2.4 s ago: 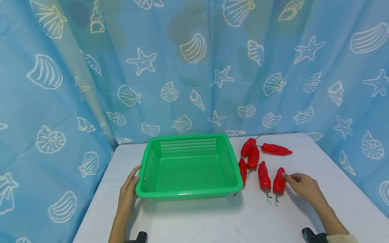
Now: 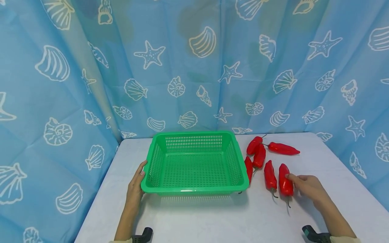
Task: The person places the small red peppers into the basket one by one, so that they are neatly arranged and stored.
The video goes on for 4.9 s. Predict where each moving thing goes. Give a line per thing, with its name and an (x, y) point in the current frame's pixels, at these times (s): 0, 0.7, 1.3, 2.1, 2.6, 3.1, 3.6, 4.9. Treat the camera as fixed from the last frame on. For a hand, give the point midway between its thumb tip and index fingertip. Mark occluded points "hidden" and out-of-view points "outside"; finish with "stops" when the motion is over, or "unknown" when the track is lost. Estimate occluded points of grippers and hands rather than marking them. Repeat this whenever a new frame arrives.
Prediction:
small red pepper: (284, 181) (280, 174) (273, 166) (260, 160) (253, 160) (247, 156) (239, 156) (220, 157)

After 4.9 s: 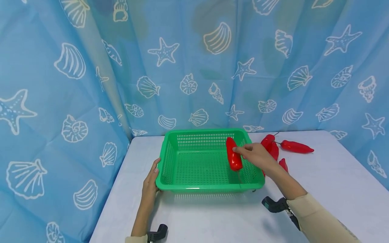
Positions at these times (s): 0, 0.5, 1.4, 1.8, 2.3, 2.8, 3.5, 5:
small red pepper: (233, 155) (227, 155) (217, 156) (213, 155) (207, 154) (200, 155) (190, 158) (180, 162)
right hand: (237, 151) (231, 151) (222, 153) (218, 153) (213, 153) (207, 153) (196, 156) (187, 160)

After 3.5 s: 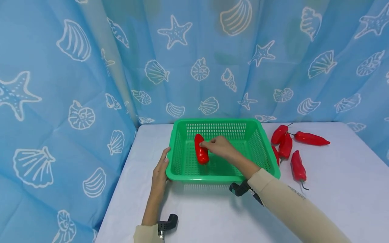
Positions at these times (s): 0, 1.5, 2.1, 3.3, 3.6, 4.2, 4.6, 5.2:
small red pepper: (201, 149) (191, 154) (189, 156) stops
right hand: (207, 147) (197, 151) (196, 154) (203, 150) (209, 151) (222, 152) (235, 152) (253, 150)

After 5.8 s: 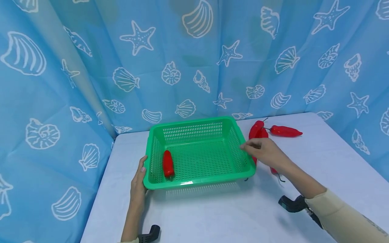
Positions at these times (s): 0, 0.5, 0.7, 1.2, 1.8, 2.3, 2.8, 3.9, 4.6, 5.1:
small red pepper: (274, 169) (274, 169) (274, 169) (274, 169) (274, 169) (276, 161) (275, 160) (277, 159) (275, 155) (271, 151)
right hand: (244, 147) (252, 148) (256, 150) (268, 151) (277, 155) (281, 158) (279, 160) (283, 159) (280, 155) (276, 151)

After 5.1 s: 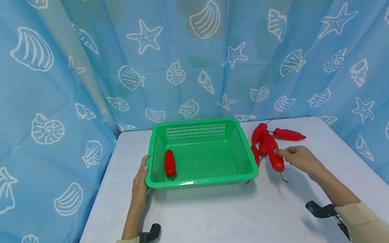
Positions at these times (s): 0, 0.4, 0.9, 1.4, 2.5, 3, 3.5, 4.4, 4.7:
small red pepper: (275, 154) (271, 152) (268, 151) (262, 149) (248, 148) (239, 149) (231, 149) (217, 149) (214, 149)
right hand: (279, 154) (274, 153) (271, 151) (265, 149) (251, 148) (242, 149) (235, 149) (222, 149) (218, 149)

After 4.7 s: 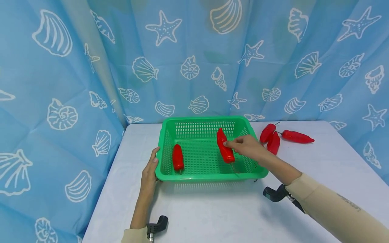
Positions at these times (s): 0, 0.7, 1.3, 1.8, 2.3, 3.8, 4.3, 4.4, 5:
small red pepper: (225, 146) (220, 149) (214, 147) (210, 146) (208, 147) (191, 150) (188, 150) (187, 150) (186, 153)
right hand: (229, 147) (224, 148) (221, 146) (217, 145) (215, 146) (198, 150) (194, 150) (194, 150) (193, 153)

